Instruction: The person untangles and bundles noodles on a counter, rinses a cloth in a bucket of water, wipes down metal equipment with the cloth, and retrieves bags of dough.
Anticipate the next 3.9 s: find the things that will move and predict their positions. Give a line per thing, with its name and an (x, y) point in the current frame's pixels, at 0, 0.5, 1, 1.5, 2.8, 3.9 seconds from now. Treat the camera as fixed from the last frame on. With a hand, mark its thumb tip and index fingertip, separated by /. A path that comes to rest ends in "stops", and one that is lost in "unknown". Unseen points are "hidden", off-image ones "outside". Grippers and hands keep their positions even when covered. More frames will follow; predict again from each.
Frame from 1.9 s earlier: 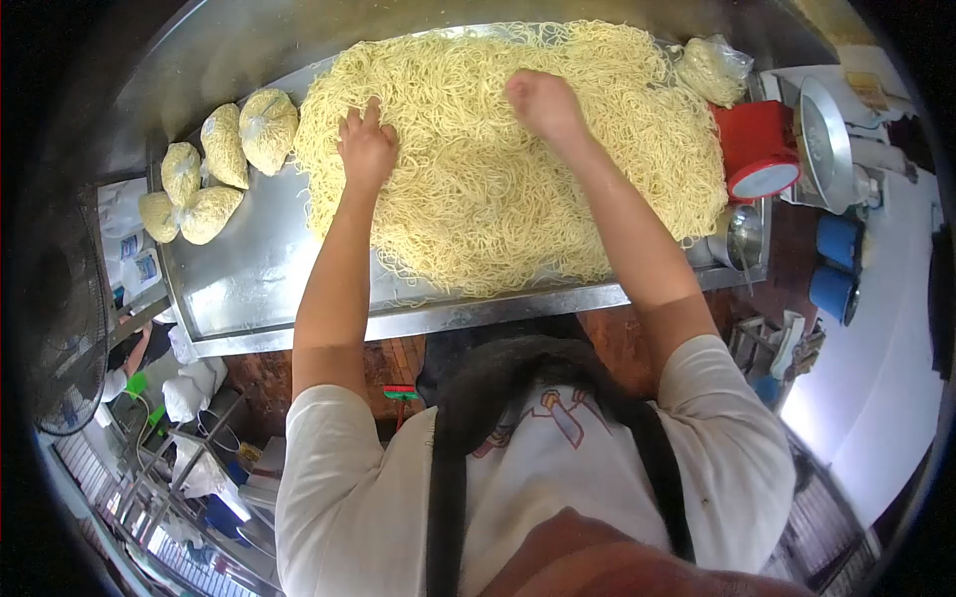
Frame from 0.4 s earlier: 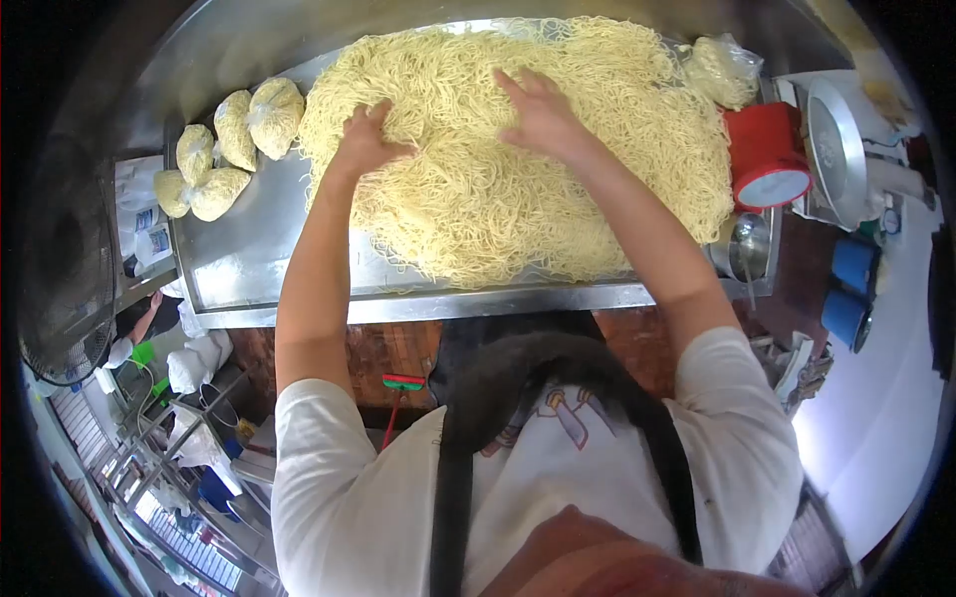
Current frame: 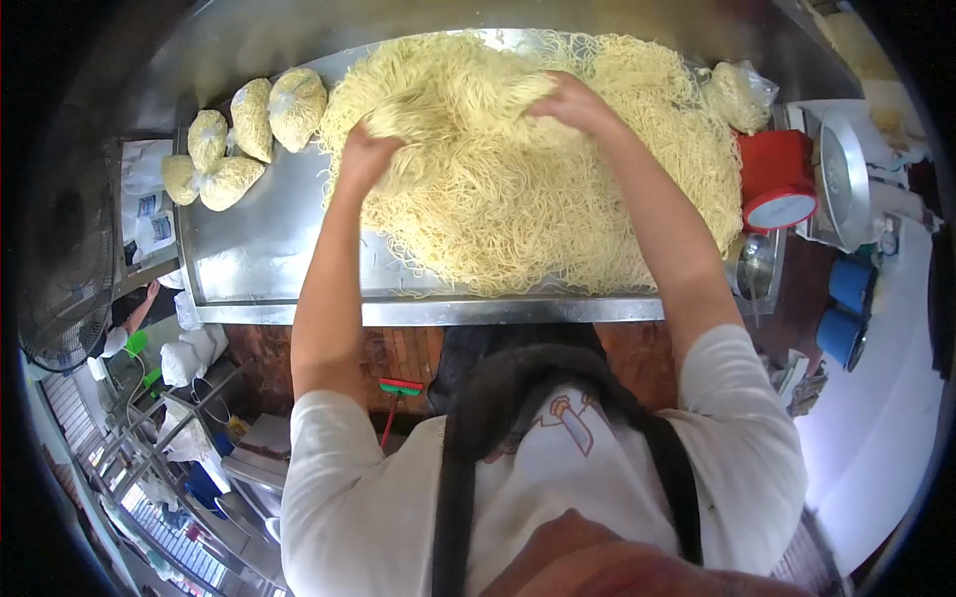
large pile of yellow noodles: (515, 161) (519, 160) (491, 147) (515, 158) (512, 166) (493, 168)
left hand: (399, 141)/(380, 122) (364, 123)/(351, 94) (333, 57)/(299, 35) (416, 178)/(403, 150) (475, 241)/(468, 201) (408, 240)/(414, 222)
right hand: (531, 110)/(541, 80) (510, 100)/(511, 46) outside (478, 153)/(472, 120) (546, 221)/(538, 181) (597, 195)/(588, 160)

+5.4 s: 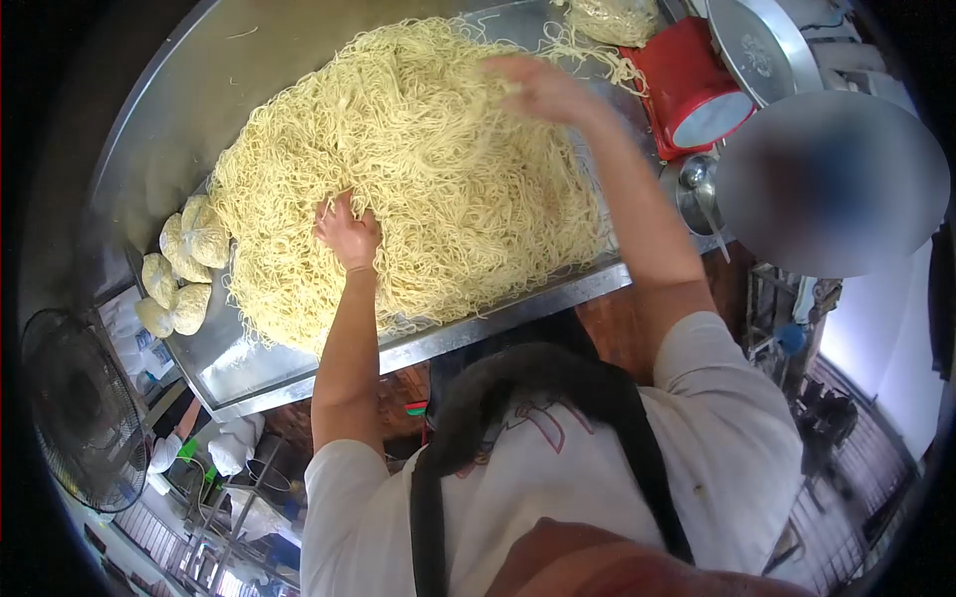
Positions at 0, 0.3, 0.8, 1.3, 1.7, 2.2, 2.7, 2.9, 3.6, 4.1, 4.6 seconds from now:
small clump of thick noodle scraps: (595, 60) (577, 51) (577, 68) (425, 317) (436, 349) (475, 378) (446, 351) (470, 355) (557, 319) (235, 550) (362, 372)
left hand: (363, 213)/(349, 189) (364, 213)/(349, 191) (361, 211)/(345, 189) (461, 253)/(447, 194) (418, 328)/(419, 316) (432, 325)/(448, 262) (414, 266)/(432, 262) (422, 280)/(443, 271) (471, 205)/(492, 104) (90, 492)/(81, 490) (357, 238)/(373, 247)
right hand: (501, 105)/(484, 61) (586, 59)/(612, 55) (570, 67)/(572, 59) (424, 279)/(413, 254) (461, 258)/(446, 242) (482, 295)/(459, 278) (596, 180)/(591, 172) (580, 154)/(579, 151) (568, 339)/(556, 315) (452, 257)/(445, 228) (375, 291)/(331, 243)

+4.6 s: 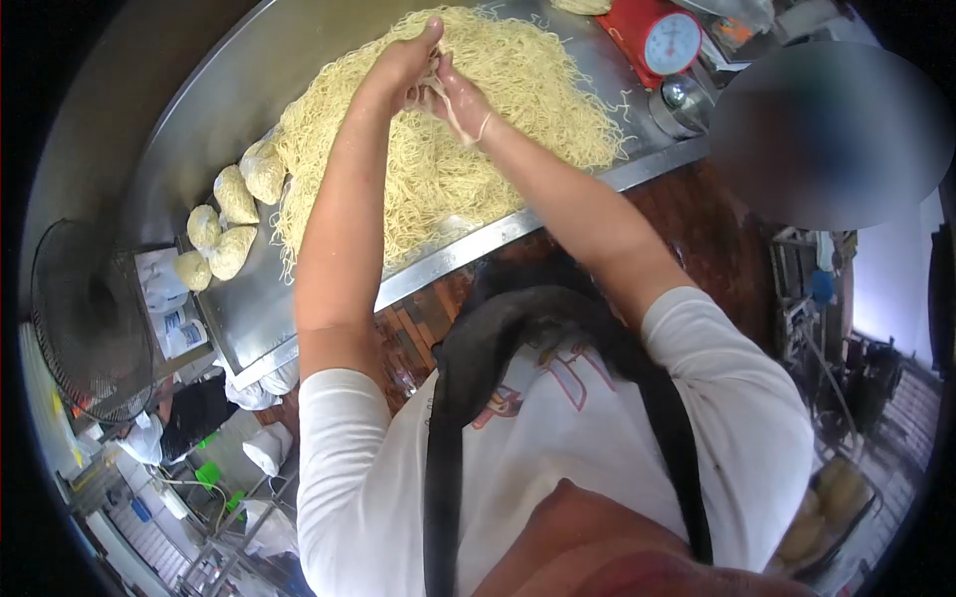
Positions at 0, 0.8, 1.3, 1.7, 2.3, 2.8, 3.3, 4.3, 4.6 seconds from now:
small clump of thick noodle scraps: (433, 87) (541, 93) (529, 94) (537, 100) (529, 59) (522, 28) (527, 31) (650, 107) (681, 135)
left hand: (440, 25)/(441, 58) (417, 91)/(415, 88) (415, 84)/(415, 76) (420, 82)/(411, 84) outside outside/(451, 8) (461, 3)/(458, 15) (524, 81)/(506, 59) (649, 175)/(649, 141)
right hand: (447, 52)/(411, 62) (525, 94)/(518, 95) (510, 95)/(503, 105) (523, 103)/(519, 114) outside (526, 21)/(520, 11) (535, 42)/(522, 10) (636, 89)/(633, 88) (669, 118)/(662, 109)

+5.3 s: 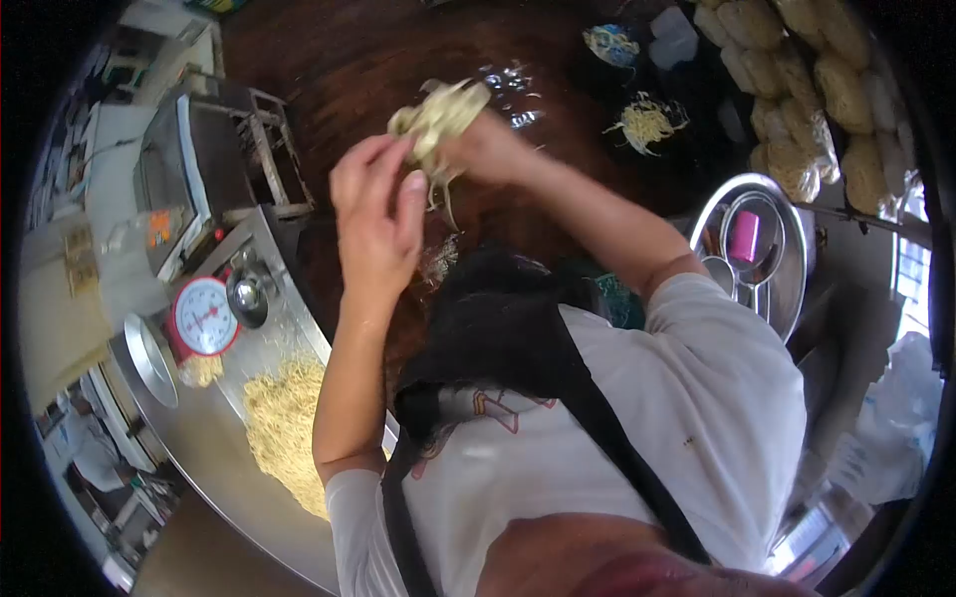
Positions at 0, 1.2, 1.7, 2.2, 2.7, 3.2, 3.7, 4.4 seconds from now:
blue cloth: outside outside outside outside (207, 30) (126, 108) (116, 98) (93, 85)
left hand: (415, 173)/(407, 143) (230, 118)/(226, 112) (236, 131)/(236, 135) (262, 126)/(261, 132) (200, 42)/(219, 39) (122, 122)/(124, 120) (115, 104)/(110, 113) (95, 80)/(100, 89)
right hand: (425, 150)/(415, 133) (362, 12)/(369, 10) outside outside (224, 6)/(231, 7) (154, 78)/(164, 72) (127, 96)/(125, 99) (103, 88)/(99, 100)

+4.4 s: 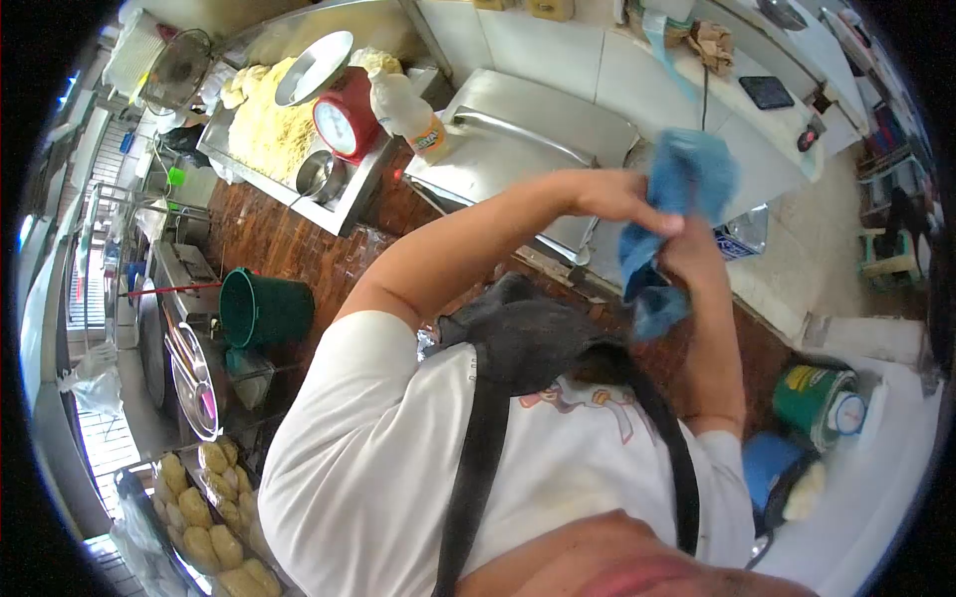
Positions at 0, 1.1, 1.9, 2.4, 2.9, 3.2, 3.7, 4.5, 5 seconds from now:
blue cloth: (675, 216) (682, 197) (665, 209) (554, 193) (456, 151) (448, 148) (632, 267) (312, 302) (238, 344)
plastic bottle with orange label: (408, 115) (408, 115) (408, 115) (409, 115) (348, 117) (386, 122) (456, 126) (441, 132) (441, 132)
left hand: (674, 231)/(672, 215) (693, 183)/(676, 159) (634, 196)/(631, 206) (395, 75)/(375, 65) (315, 82)/(305, 88) (365, 78)/(353, 81) (448, 90)/(427, 75) (315, 303)/(313, 293) (242, 339)/(233, 343)
right hand: (639, 222)/(646, 194) (642, 169)/(658, 147) (652, 184)/(652, 183) (549, 201)/(566, 179) (441, 156)/(446, 148) (438, 166)/(438, 151) (673, 268)/(675, 265) (375, 262)/(372, 250) (293, 263)/(293, 256)

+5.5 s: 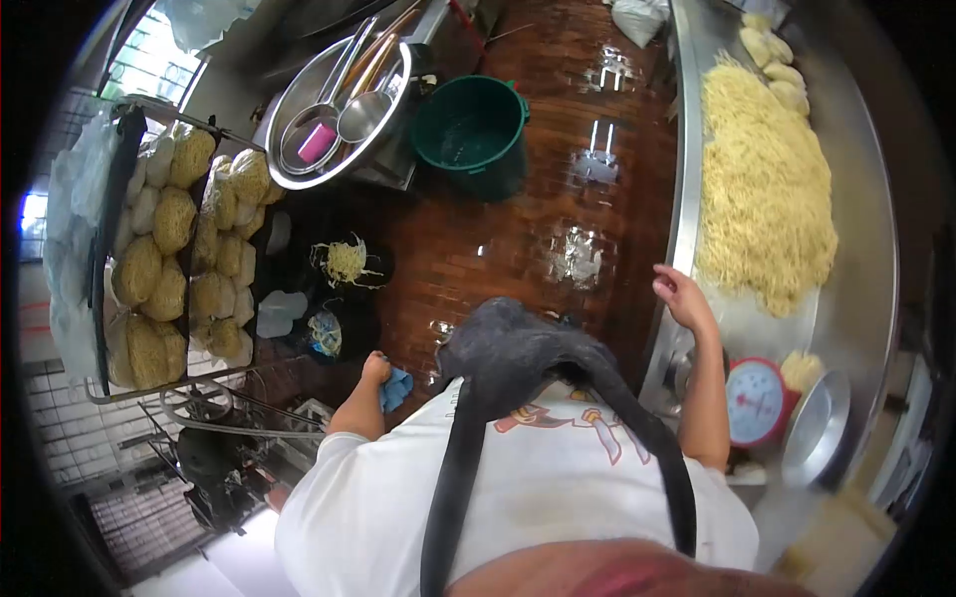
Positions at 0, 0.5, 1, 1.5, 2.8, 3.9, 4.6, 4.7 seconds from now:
blue cloth: (394, 388) (431, 236) (459, 156) (524, 202) (600, 132) (602, 135) outside outside
metal water dipper with handle: (363, 116) (363, 116) (363, 116) (365, 116) (472, 136) (480, 139) (464, 22) (468, 7)
left hand: (386, 363)/(381, 353) (429, 225)/(421, 215) (452, 151)/(438, 151) (519, 209)/(505, 214) (606, 132)/(602, 148) (598, 142)/(597, 156) outside outside
right hand: (657, 287)/(659, 270) (606, 125)/(603, 115) (556, 39)/(550, 39) (397, 60)/(384, 61) (479, 108)/(476, 108) (485, 97)/(478, 104) outside outside

